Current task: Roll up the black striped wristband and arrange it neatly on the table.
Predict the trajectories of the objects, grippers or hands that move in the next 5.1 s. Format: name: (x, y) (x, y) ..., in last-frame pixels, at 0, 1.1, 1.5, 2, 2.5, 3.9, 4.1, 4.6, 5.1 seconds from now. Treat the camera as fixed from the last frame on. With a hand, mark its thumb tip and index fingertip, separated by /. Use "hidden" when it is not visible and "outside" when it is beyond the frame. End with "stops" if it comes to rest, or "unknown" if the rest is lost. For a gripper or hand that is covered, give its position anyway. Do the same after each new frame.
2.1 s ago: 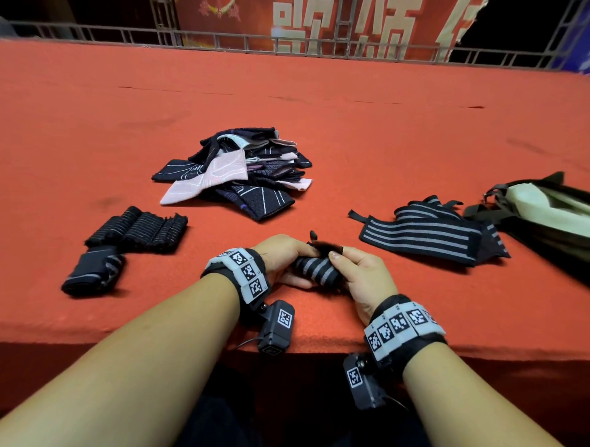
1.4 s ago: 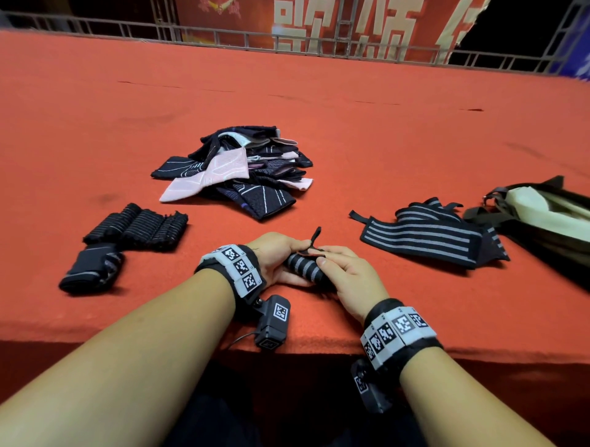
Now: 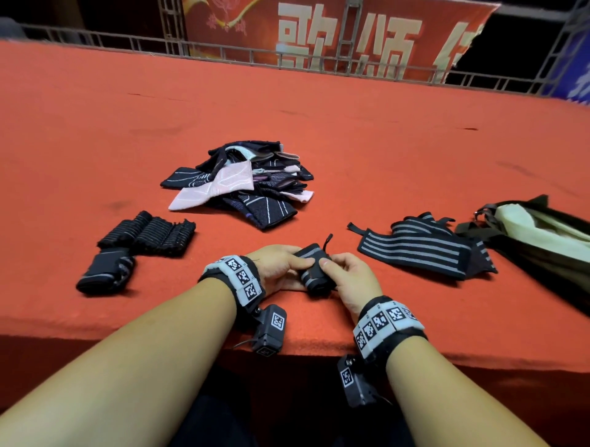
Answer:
black wristband with grey stripes: (314, 269) (121, 272) (90, 271) (92, 271) hidden hidden (154, 260) stops
black wristband with grey stripes: (417, 252) (417, 252) (417, 252) (417, 252) (417, 252) (395, 245) (396, 226) (309, 191) (289, 225)
left hand: (315, 264)/(323, 259) (115, 258)/(97, 268) (95, 257)/(82, 260) (89, 228)/(76, 239) (272, 175)/(264, 188) (379, 224)/(390, 217) (380, 203)/(392, 194) unknown
right hand: (318, 257)/(320, 261) (150, 271)/(164, 275) (123, 277)/(129, 273) (131, 268)/(144, 271) (326, 220)/(329, 222) (428, 261)/(443, 239) (433, 268)/(456, 233) (368, 253)/(383, 212) (347, 229)/(331, 226)

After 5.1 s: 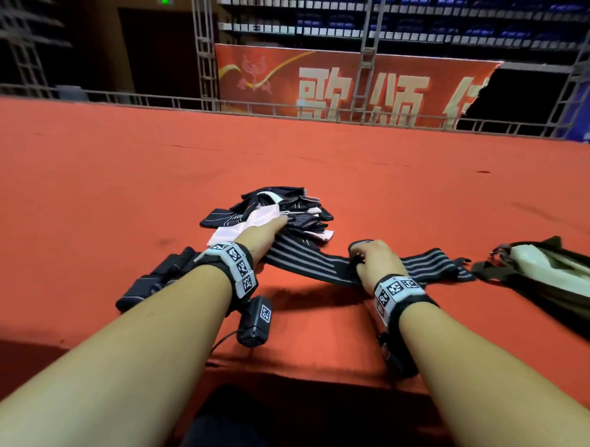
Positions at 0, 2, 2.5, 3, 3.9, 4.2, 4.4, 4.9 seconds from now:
black wristband with grey stripes: (312, 262) (463, 263) (588, 227) (463, 190) (371, 249) (356, 248) (347, 201) (362, 189)
black wristband with grey stripes: (431, 266) (483, 306) (538, 285) (571, 291) stops
left hand: (284, 225)/(278, 234) (413, 246)/(416, 249) (456, 266)/(453, 263) (430, 224)/(419, 211) (342, 225)/(339, 229) (358, 191)/(357, 194) (355, 184)/(363, 183) (359, 161)/(378, 171)
right hand: (367, 266)/(352, 263) (524, 243)/(512, 246) outside (520, 147)/(492, 164) (419, 234)/(410, 234) (423, 240)/(419, 236) (400, 235)/(390, 209) (380, 184)/(368, 189)

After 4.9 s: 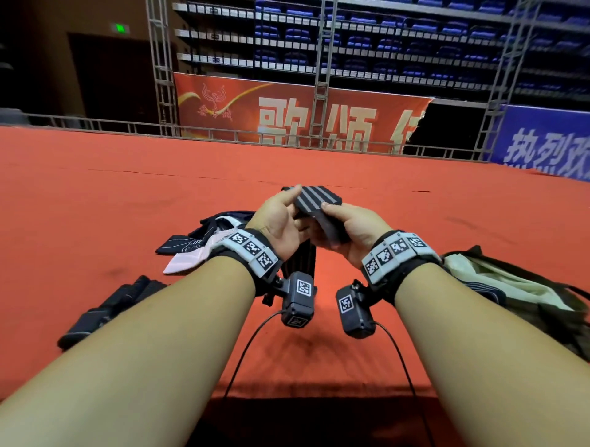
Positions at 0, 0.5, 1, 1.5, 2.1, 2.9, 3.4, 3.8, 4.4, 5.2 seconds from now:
black wristband with grey stripes: (315, 210) (325, 218) (329, 287) (330, 298) (301, 286) (296, 310) (329, 314) (333, 314) (311, 314) (298, 317)
left hand: (302, 188)/(320, 196) (253, 190)/(255, 203) (264, 262)/(271, 277) (275, 285)/(263, 289) (250, 261)/(251, 261) (284, 271)/(280, 270) (334, 316)/(329, 293) (337, 327)/(333, 298) (294, 308)/(296, 295) (273, 309)/(271, 299)
right hand: (321, 206)/(313, 211) (359, 238)/(350, 237) (392, 289)/(398, 290) (390, 285)/(390, 287) (359, 276)/(364, 269) (361, 311)/(362, 315) (354, 303)/(356, 311) (350, 303)/(353, 310) (338, 316)/(354, 311) (340, 316)/(348, 304)

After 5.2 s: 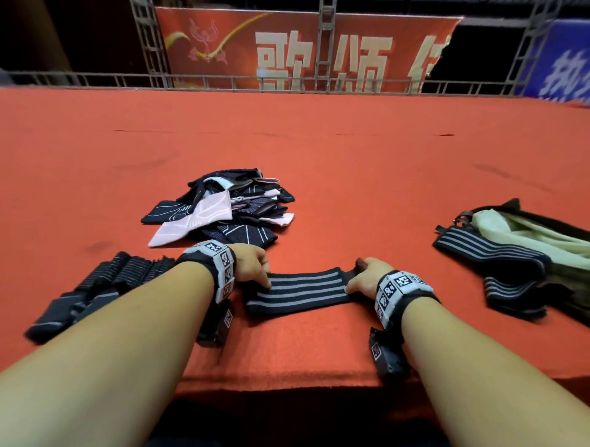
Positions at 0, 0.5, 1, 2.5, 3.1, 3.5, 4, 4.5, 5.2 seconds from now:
black wristband with grey stripes: (300, 291) (324, 290) (331, 298) (334, 287) (333, 286) (335, 286) (338, 286) (342, 280) (339, 274)
left hand: (269, 285)/(267, 273) (286, 307)/(299, 299) (294, 320)/(309, 312) (331, 283)/(319, 287) (328, 285)/(310, 284) (331, 281)/(312, 277) (314, 303)/(331, 287) (325, 283)/(335, 281) (332, 268)/(324, 262)
right hand: (348, 289)/(358, 274) (346, 266)/(354, 241) (346, 276)/(357, 254) (352, 272)/(352, 273) (351, 272)/(350, 274) (352, 274)/(354, 275) (352, 275)/(354, 276) (363, 272)/(357, 267) (344, 276)/(352, 273)

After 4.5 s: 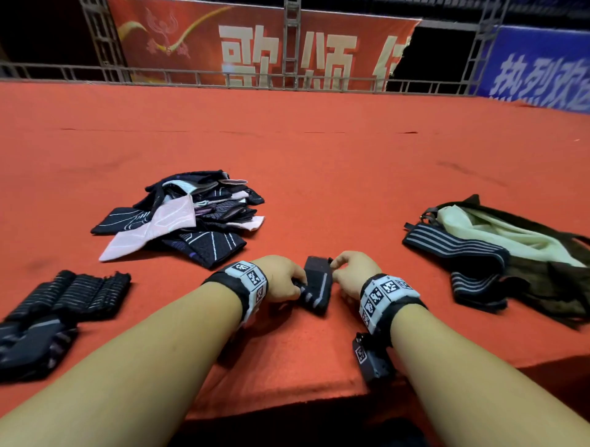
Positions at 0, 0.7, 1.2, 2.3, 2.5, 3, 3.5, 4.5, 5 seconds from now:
black wristband with grey stripes: (315, 286) (312, 278) (314, 279) (318, 290) (320, 292) (322, 296) (314, 297) (316, 297) (222, 274)
left hand: (298, 290)/(307, 287) (304, 274)/(296, 267) (312, 266)/(294, 271) (316, 286)/(321, 274) (319, 289)/(323, 277) (323, 289)/(325, 284) (314, 286)/(321, 287) (325, 286)/(325, 289) (217, 276)/(211, 261)
right hand: (336, 276)/(329, 271) (317, 281)/(325, 277) (316, 283)/(332, 281) (335, 277)/(334, 284) (328, 272)/(326, 280) (331, 274)/(326, 280) (322, 289)/(315, 281) (316, 283)/(307, 272) (212, 266)/(221, 276)

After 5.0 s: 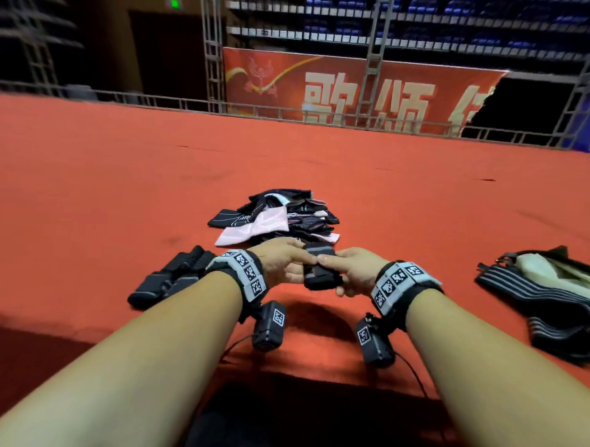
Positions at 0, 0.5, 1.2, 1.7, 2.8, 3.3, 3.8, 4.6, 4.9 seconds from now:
black wristband with grey stripes: (321, 266) (228, 297) (209, 300) (218, 298) hidden hidden hidden hidden hidden
black wristband with grey stripes: (546, 302) (546, 302) (546, 302) (546, 302) outside outside (561, 284) (417, 222) (378, 223)
left hand: (318, 266)/(315, 254) (191, 261)/(185, 270) (188, 284)/(168, 269) (247, 224)/(233, 225) (580, 316)/(583, 308) (584, 313)/outside (481, 265)/(487, 250) (361, 181)/(366, 165) (323, 186)/(316, 169)
right hand: (315, 258)/(317, 269) (229, 289)/(234, 298) (212, 291)/(221, 300) (276, 264)/(292, 271) outside/(569, 351) outside/(576, 354) (544, 317)/(542, 338) (378, 271)/(372, 271) (378, 267)/(378, 268)

